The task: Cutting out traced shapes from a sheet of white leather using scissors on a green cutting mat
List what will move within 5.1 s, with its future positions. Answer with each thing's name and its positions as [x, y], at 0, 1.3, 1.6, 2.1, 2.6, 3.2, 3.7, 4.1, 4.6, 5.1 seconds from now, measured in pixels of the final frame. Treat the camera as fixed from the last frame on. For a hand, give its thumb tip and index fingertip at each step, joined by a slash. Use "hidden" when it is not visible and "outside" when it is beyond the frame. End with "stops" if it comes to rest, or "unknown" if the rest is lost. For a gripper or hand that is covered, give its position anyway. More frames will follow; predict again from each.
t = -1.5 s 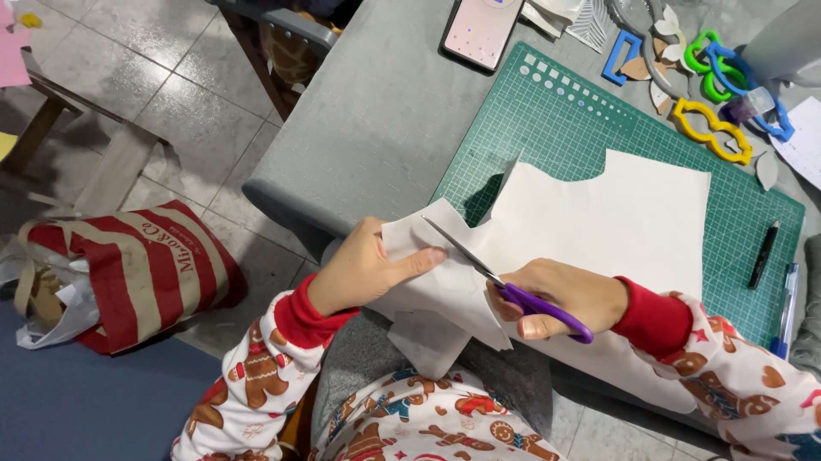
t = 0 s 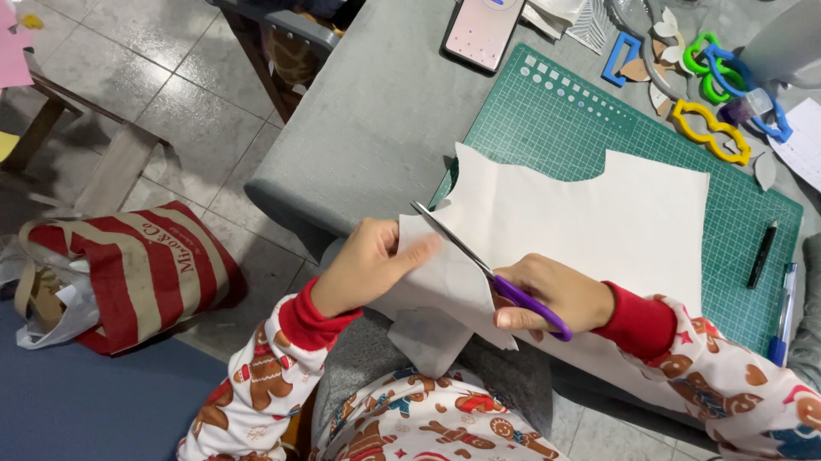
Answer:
purple-handled scissors: [494, 277] [667, 260] [726, 292] [697, 284] [740, 221] [734, 53] [744, 31] [591, 318] [744, 207] hidden
large white leather sheet: [590, 243] [590, 243] [590, 243] [603, 259] [639, 266] [633, 191] [633, 173] [663, 197] [663, 197] [704, 179]
white leather piece with traced shapes: [436, 288] [427, 356] [412, 336] [416, 315] [391, 322] [454, 326] [445, 331] [427, 333] [420, 332] [588, 382]
left hand: [429, 249]/[427, 257] [404, 292]/[403, 312] [425, 270]/[426, 245] [441, 250]/[423, 196] [418, 270]/[402, 267] [485, 273]/[455, 275] [479, 285]/[470, 290] [454, 273]/[443, 277] [457, 276]/[456, 275] [680, 355]/[679, 341]
right hand: [487, 322]/[514, 317] [626, 277]/[654, 273] [680, 306]/[719, 327] [668, 298]/[696, 309] [722, 232]/[746, 240] [723, 80]/[751, 79] [738, 55]/[766, 58] [642, 307]/[628, 307] [704, 240]/[723, 231] [691, 300]/[707, 294]

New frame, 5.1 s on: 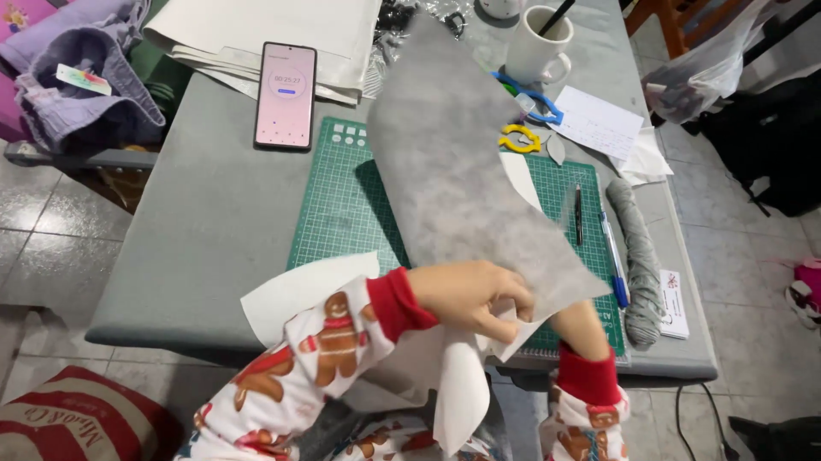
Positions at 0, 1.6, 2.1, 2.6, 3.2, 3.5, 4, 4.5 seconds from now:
purple-handled scissors: hidden outside [520, 90] [629, 289] [524, 264] [622, 220] [630, 221] [563, 370]
large white leather sheet: [462, 192] [395, 22] [412, 93] stops
white leather piece with traced shapes: [459, 391] hidden [405, 364] [444, 221] [435, 222] [457, 227] [442, 241] [455, 262]
right hand: [539, 275]/[550, 265] outside [501, 132]/[500, 124] [587, 304]/[585, 296] [526, 264]/[537, 264] [589, 224]/[610, 229] [583, 230]/[611, 228] [532, 388]/[539, 386]

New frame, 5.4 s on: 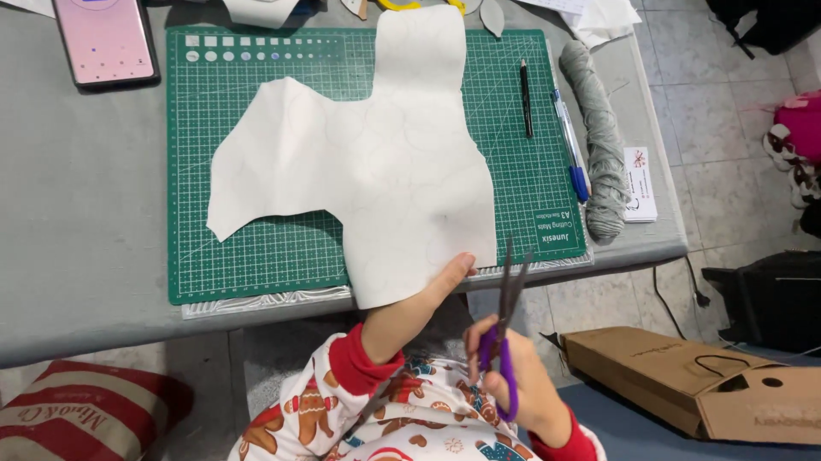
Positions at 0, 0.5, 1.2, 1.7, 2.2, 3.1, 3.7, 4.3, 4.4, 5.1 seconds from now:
purple-handled scissors: [502, 328] [480, 308] [480, 308] [479, 310] [472, 310] [465, 305] [466, 308] [456, 305] stops
white leather piece with traced shapes: [391, 166] [392, 163] [389, 164] [386, 163] [378, 163] [374, 164] [372, 165] [371, 168] [372, 168] [376, 175]
left hand: [470, 265]/[460, 247] [465, 261]/[452, 223] [462, 265]/[456, 240] [456, 259]/[454, 235] [456, 265]/[455, 251] [444, 275]/[443, 253] [437, 282]/[411, 227] [427, 276]/[399, 223] [426, 276]/[393, 224] [423, 285]/[402, 228]
right hand: [487, 375]/[468, 357] [467, 351]/[458, 336] [471, 348]/[457, 338] [474, 348]/[463, 347] [467, 355]/[455, 343] [470, 354]/[456, 345] [466, 350]/[468, 355] [462, 350]/[458, 346] [465, 351]/[462, 347] [472, 351]/[468, 339]

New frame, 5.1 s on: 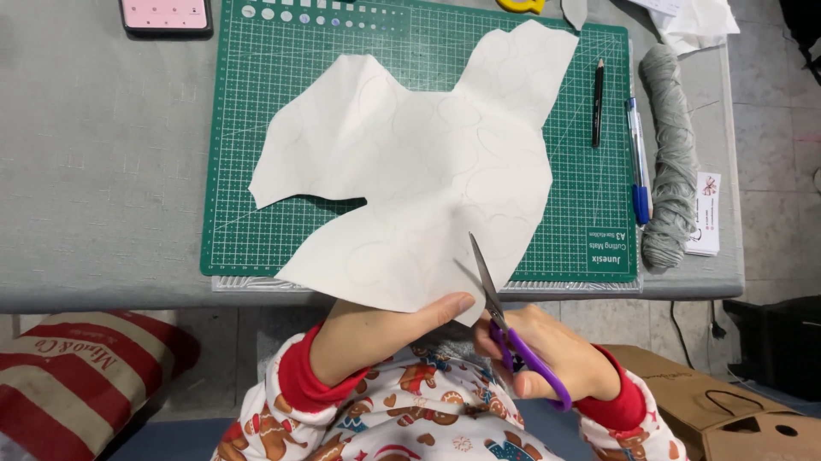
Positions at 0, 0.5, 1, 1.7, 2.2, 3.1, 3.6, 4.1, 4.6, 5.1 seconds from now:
purple-handled scissors: [500, 323] [502, 323] [498, 319] [503, 315] [500, 318] [502, 318] [501, 318] [501, 316] [528, 306] [536, 283]
white leather piece with traced shapes: [430, 173] [429, 176] [428, 179] [426, 179] [431, 176] [428, 195] [429, 195] [427, 189] [445, 202] [430, 202]
left hand: [465, 299]/[448, 233] [462, 303]/[444, 230] [460, 310]/[443, 234] [456, 308]/[445, 242] [434, 290]/[418, 232] [462, 312]/[449, 269] [463, 309]/[454, 271] [222, 287]/[366, 254] [442, 266]/[375, 297] [448, 273]/[406, 313]
right hand: [520, 387]/[504, 361] [519, 383]/[521, 364] [520, 381]/[520, 354] [521, 378]/[526, 351] [498, 371]/[509, 360] [467, 355]/[464, 347] [469, 356]/[455, 334] [470, 356]/[459, 333] [488, 345]/[477, 336] [502, 338]/[505, 341]

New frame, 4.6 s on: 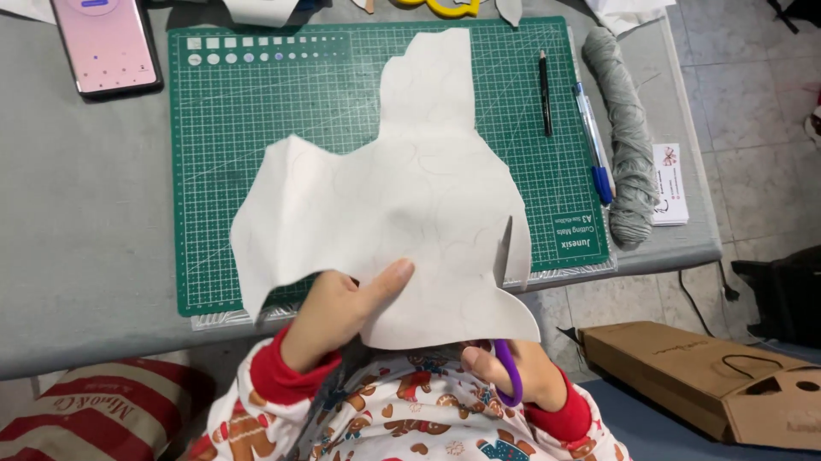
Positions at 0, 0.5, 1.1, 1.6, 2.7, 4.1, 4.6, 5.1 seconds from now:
purple-handled scissors: [500, 301] [507, 277] [517, 256] [520, 254] [517, 259] [516, 277] [517, 283] [505, 289]
white leather piece with traced shapes: [404, 211] [396, 212] [402, 225] [404, 230] [401, 232] [396, 238] [394, 238] [387, 240]
left hand: [411, 274]/[348, 314] [421, 279]/[390, 324] [445, 292]/[420, 341] [454, 312]/[452, 314] [445, 321]/[444, 313] [428, 301]/[429, 287] [421, 301]/[417, 280] [405, 310]/[405, 305]
right hand: [464, 345]/[456, 337] [480, 335]/[485, 338] [479, 306]/[484, 310] [496, 306]/[499, 312] [495, 289]/[498, 298] [489, 329]/[496, 349] [491, 335]/[500, 349] [499, 340]/[483, 329]

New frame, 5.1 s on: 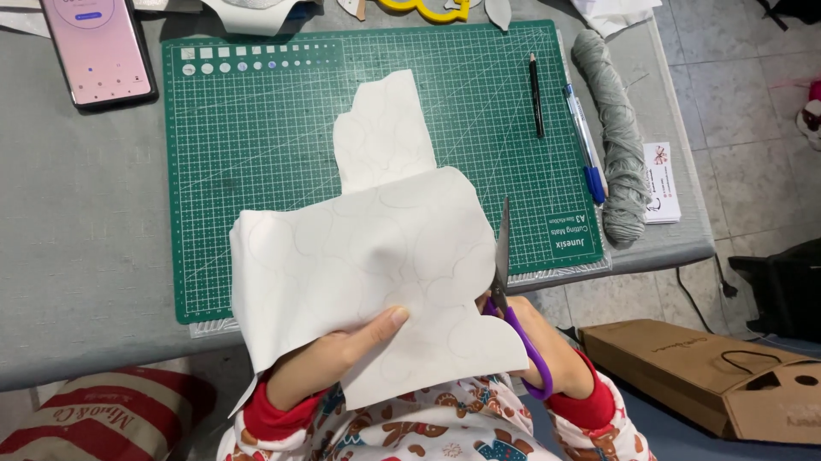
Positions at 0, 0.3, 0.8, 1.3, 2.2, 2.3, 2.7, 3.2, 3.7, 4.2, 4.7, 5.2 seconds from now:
purple-handled scissors: [499, 297] [501, 301] [498, 304] [438, 329] [383, 357] [379, 358] [368, 351] [375, 350] [381, 355] [381, 357] [361, 361] [372, 362]
white leather piece with traced shapes: [382, 250] [380, 251] [374, 244] [320, 240] [298, 232] [300, 230] [319, 221] [312, 224] [309, 231] [310, 233] [302, 239] [306, 244]
left hand: [401, 320]/[402, 314] [395, 319]/[397, 315] [384, 309]/[386, 314] [216, 252]/[251, 238] [342, 302]/[354, 348] [347, 304]/[363, 342] [362, 313]/[360, 302] [359, 317]/[378, 341] [341, 328]/[363, 353] [332, 336]/[349, 368] [326, 345]/[340, 375] [325, 348]/[336, 386]
right hand: [494, 349]/[479, 337] [477, 343]/[494, 343] [473, 345]/[508, 352] [413, 377]/[431, 381] [362, 411]/[385, 398] [358, 413]/[384, 398] [342, 408]/[368, 394] [356, 401]/[381, 390] [368, 409]/[394, 399] [378, 414]/[406, 400] [363, 418]/[393, 395] [380, 416]/[408, 392]

